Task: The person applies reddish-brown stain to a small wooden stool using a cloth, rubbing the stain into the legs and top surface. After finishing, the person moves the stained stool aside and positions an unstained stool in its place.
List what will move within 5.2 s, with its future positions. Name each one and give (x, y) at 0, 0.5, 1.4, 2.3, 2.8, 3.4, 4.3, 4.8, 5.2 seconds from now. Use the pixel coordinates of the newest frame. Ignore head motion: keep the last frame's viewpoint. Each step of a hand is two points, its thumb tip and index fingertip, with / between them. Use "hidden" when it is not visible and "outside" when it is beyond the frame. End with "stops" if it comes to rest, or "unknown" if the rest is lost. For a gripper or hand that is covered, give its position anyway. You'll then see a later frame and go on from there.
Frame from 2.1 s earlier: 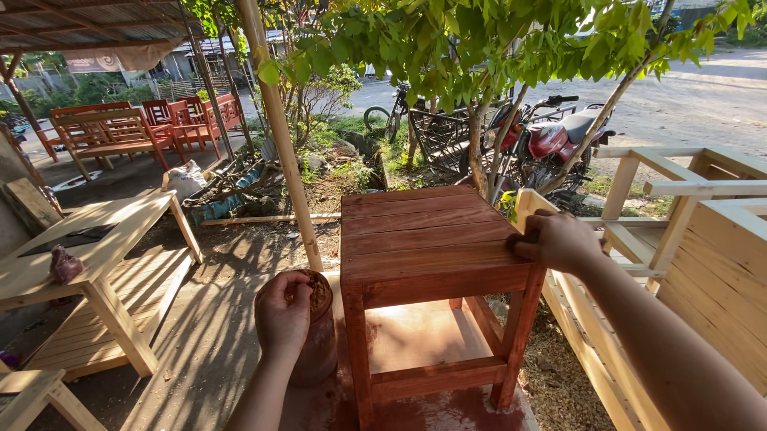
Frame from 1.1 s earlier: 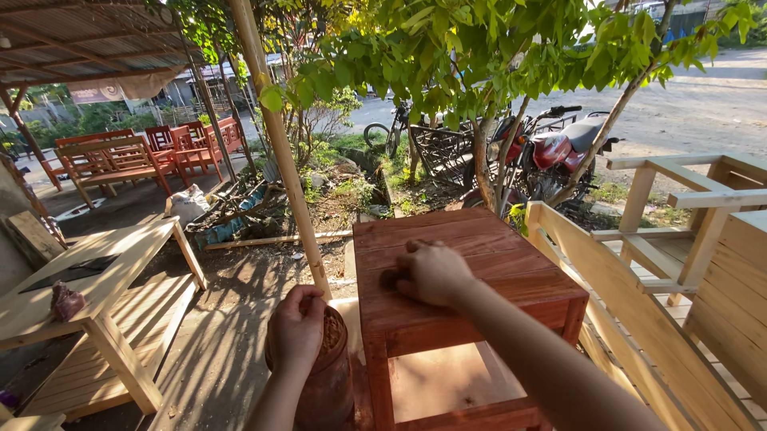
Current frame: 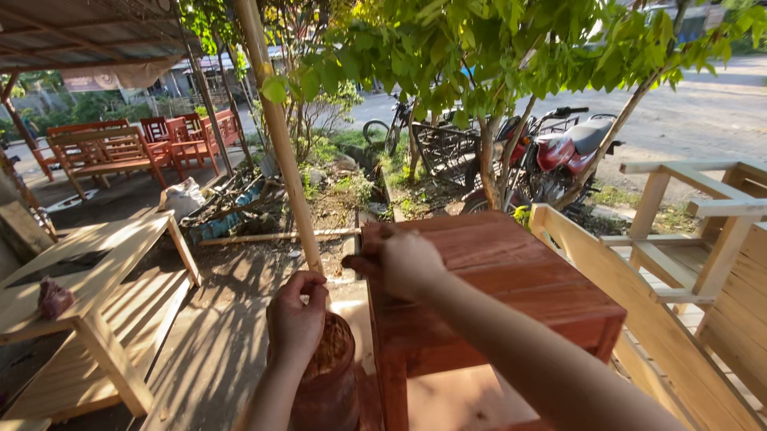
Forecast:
dark brown staining cloth: (364, 257) (478, 262) (345, 272) (555, 235) (344, 270) (523, 231) (387, 251) (523, 228) (385, 228)
left hand: (322, 285)/(324, 284) (346, 270)/(348, 271) (317, 269)/(319, 264) (318, 275)/(322, 274) (312, 273)/(307, 263) (324, 276)/(322, 272) (310, 283)/(309, 279) (331, 270)/(330, 266) (330, 258)/(322, 249)
right hand: (350, 267)/(363, 259) (473, 266)/(487, 255) (341, 281)/(336, 268) (538, 234)/(552, 231) (343, 273)/(349, 263) (513, 231)/(527, 230) (382, 252)/(390, 244) (516, 229)/(529, 227) (381, 229)/(393, 228)

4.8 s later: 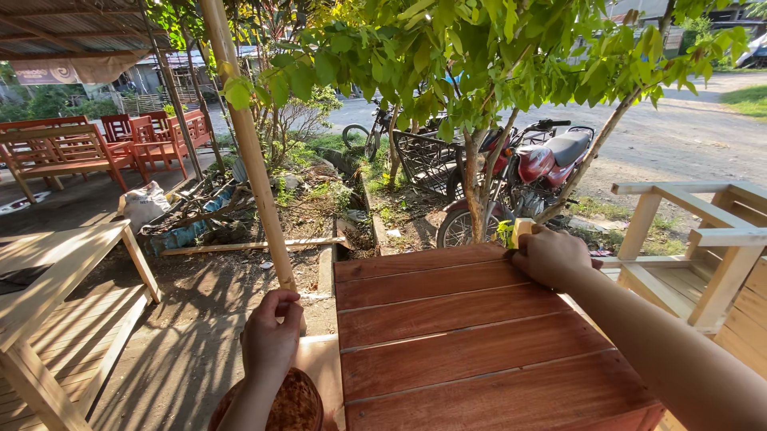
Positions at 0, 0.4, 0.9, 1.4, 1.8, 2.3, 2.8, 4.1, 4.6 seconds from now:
dark brown staining cloth: (515, 255) (363, 254) (411, 255) (483, 248) (363, 309) (534, 273) (345, 322) (464, 363) (589, 312)
left hand: (299, 303)/(298, 298) (298, 289)/(289, 277) (293, 295)/(287, 286) (310, 290)/(299, 272) (313, 289)/(304, 273) (312, 300)/(304, 284) (301, 305)/(294, 289) (297, 299)/(301, 302) (298, 307)/(300, 309)
right hand: (508, 257)/(522, 254) (358, 255)/(372, 253) (405, 250)/(418, 246) (473, 245)/(487, 245) (359, 311)/(363, 294) (527, 271)/(540, 270) (339, 329)/(344, 312) (470, 374)/(465, 343) (577, 315)/(590, 304)

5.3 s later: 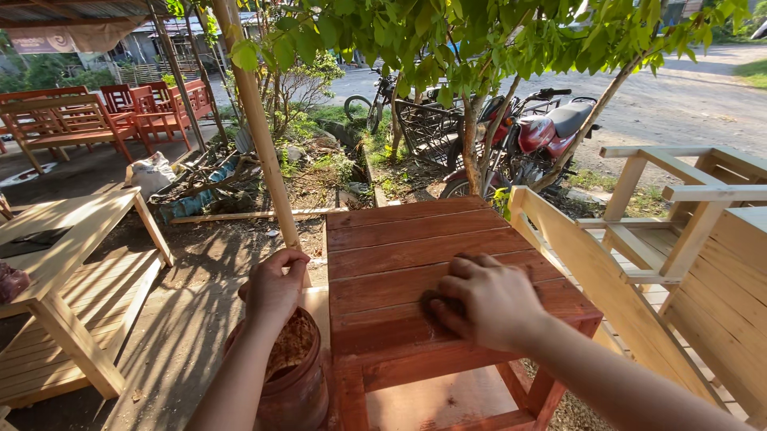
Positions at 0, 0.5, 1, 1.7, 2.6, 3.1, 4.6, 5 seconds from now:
dark brown staining cloth: (441, 308) (349, 318) (342, 295) (366, 308) (587, 267) (346, 285) (347, 263) (429, 255)
left hand: (304, 260)/(309, 264) (258, 272)/(264, 271) (232, 279)/(241, 278) (256, 273)/(261, 272) (287, 271)/(290, 272) (287, 267)/(291, 266) (290, 269)/(294, 268) (278, 284)/(284, 281)
right hand: (436, 305)/(445, 292) (302, 353)/(313, 323) (305, 269)/(310, 277) (363, 337)/(341, 295) (562, 273)/(557, 251) (323, 310)/(338, 278) (328, 287)/(333, 249) (419, 267)/(421, 244)

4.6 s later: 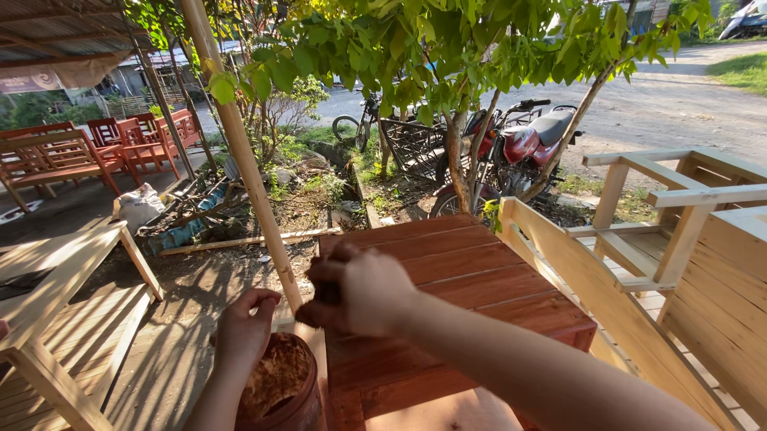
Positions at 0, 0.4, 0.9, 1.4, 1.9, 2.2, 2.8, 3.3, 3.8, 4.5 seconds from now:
dark brown staining cloth: (326, 290) (413, 276) (528, 237) (454, 225) (493, 237) (503, 242) (547, 308) (602, 348) (521, 263) (457, 249)
left hand: (274, 297)/(279, 296) (263, 314)/(269, 310) (279, 296)/(285, 296) (254, 323)/(262, 319) (242, 327)/(250, 321) (245, 325)/(254, 322) (240, 326)/(249, 323) (252, 315)/(257, 313) (298, 291)/(293, 278) (313, 313)/(294, 286)
right hand: (306, 317)/(312, 276) (404, 288)/(405, 264) (504, 242)/(519, 228) (445, 219)/(445, 211) (483, 232)/(485, 231) (511, 201)/(505, 208) (543, 276)/(531, 276) (610, 305)/(586, 315) (521, 224)/(516, 228) (451, 220)/(438, 219)

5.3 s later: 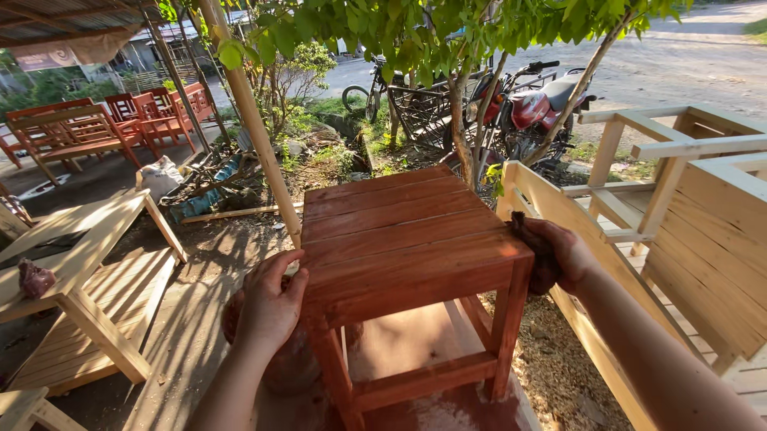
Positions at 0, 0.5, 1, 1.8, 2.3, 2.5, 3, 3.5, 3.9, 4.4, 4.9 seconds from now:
dark brown staining cloth: (537, 254) (537, 251) (313, 267) (330, 231) (369, 230) (371, 241) (360, 264) (344, 314) (384, 402) (442, 394) (502, 365)
left hand: (304, 275)/(297, 255) (345, 258)/(343, 239) (311, 263)/(301, 220) (331, 213)/(326, 210) (362, 208)/(367, 214) (365, 220)/(372, 229) (351, 247)/(358, 249) (336, 294)/(344, 293) (370, 367)/(369, 365) (410, 370)/(413, 365) (335, 331)/(340, 322)
right hand: (539, 223)/(522, 223) (543, 220)/(530, 206) (330, 229)/(313, 218) (458, 243)/(462, 219) (498, 262)/(503, 229) (496, 257)/(500, 226) (491, 271)/(492, 241) (479, 295)/(478, 273) (463, 350)/(451, 338) (451, 373)/(443, 356) (537, 344)/(509, 342)

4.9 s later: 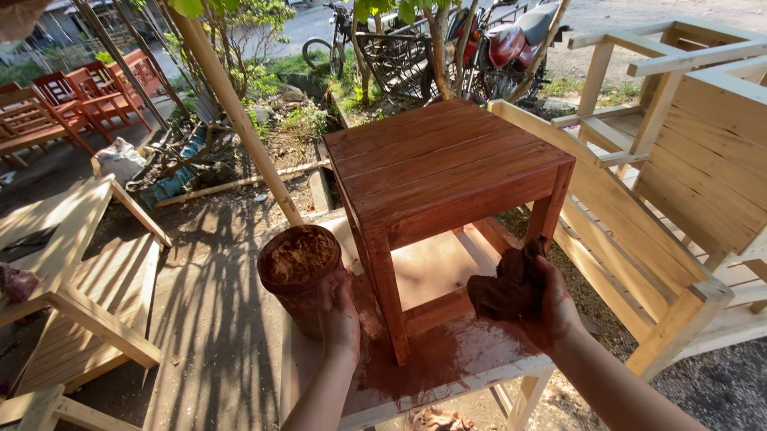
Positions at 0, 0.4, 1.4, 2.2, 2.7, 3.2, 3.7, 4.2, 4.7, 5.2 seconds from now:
dark brown staining cloth: (508, 287) (496, 259) (489, 199) (513, 217) (538, 228) (544, 228) (551, 227) (560, 227) (374, 222) (389, 259)
small red-brown stained wooden stool: (443, 213) (446, 208) (434, 189) (429, 201) (441, 197) (449, 197) (420, 194) (429, 183) (447, 172) (436, 177)
left hand: (343, 278)/(347, 271) (353, 274)/(360, 259) (406, 268)/(406, 260) (273, 186)/(284, 190) (292, 177)/(325, 188) (293, 224)/(334, 223) (274, 256)/(292, 258) (300, 243)/(320, 235) (326, 235)/(356, 231) (326, 239)/(377, 234)
right hand: (540, 263)/(513, 266) (537, 232)/(497, 228) (509, 159)/(482, 162) (533, 188)/(503, 190) (555, 196)/(525, 200) (562, 168)/(538, 166) (504, 158)/(494, 169) (583, 204)/(565, 233) (371, 241)/(380, 191) (387, 270)/(383, 245)

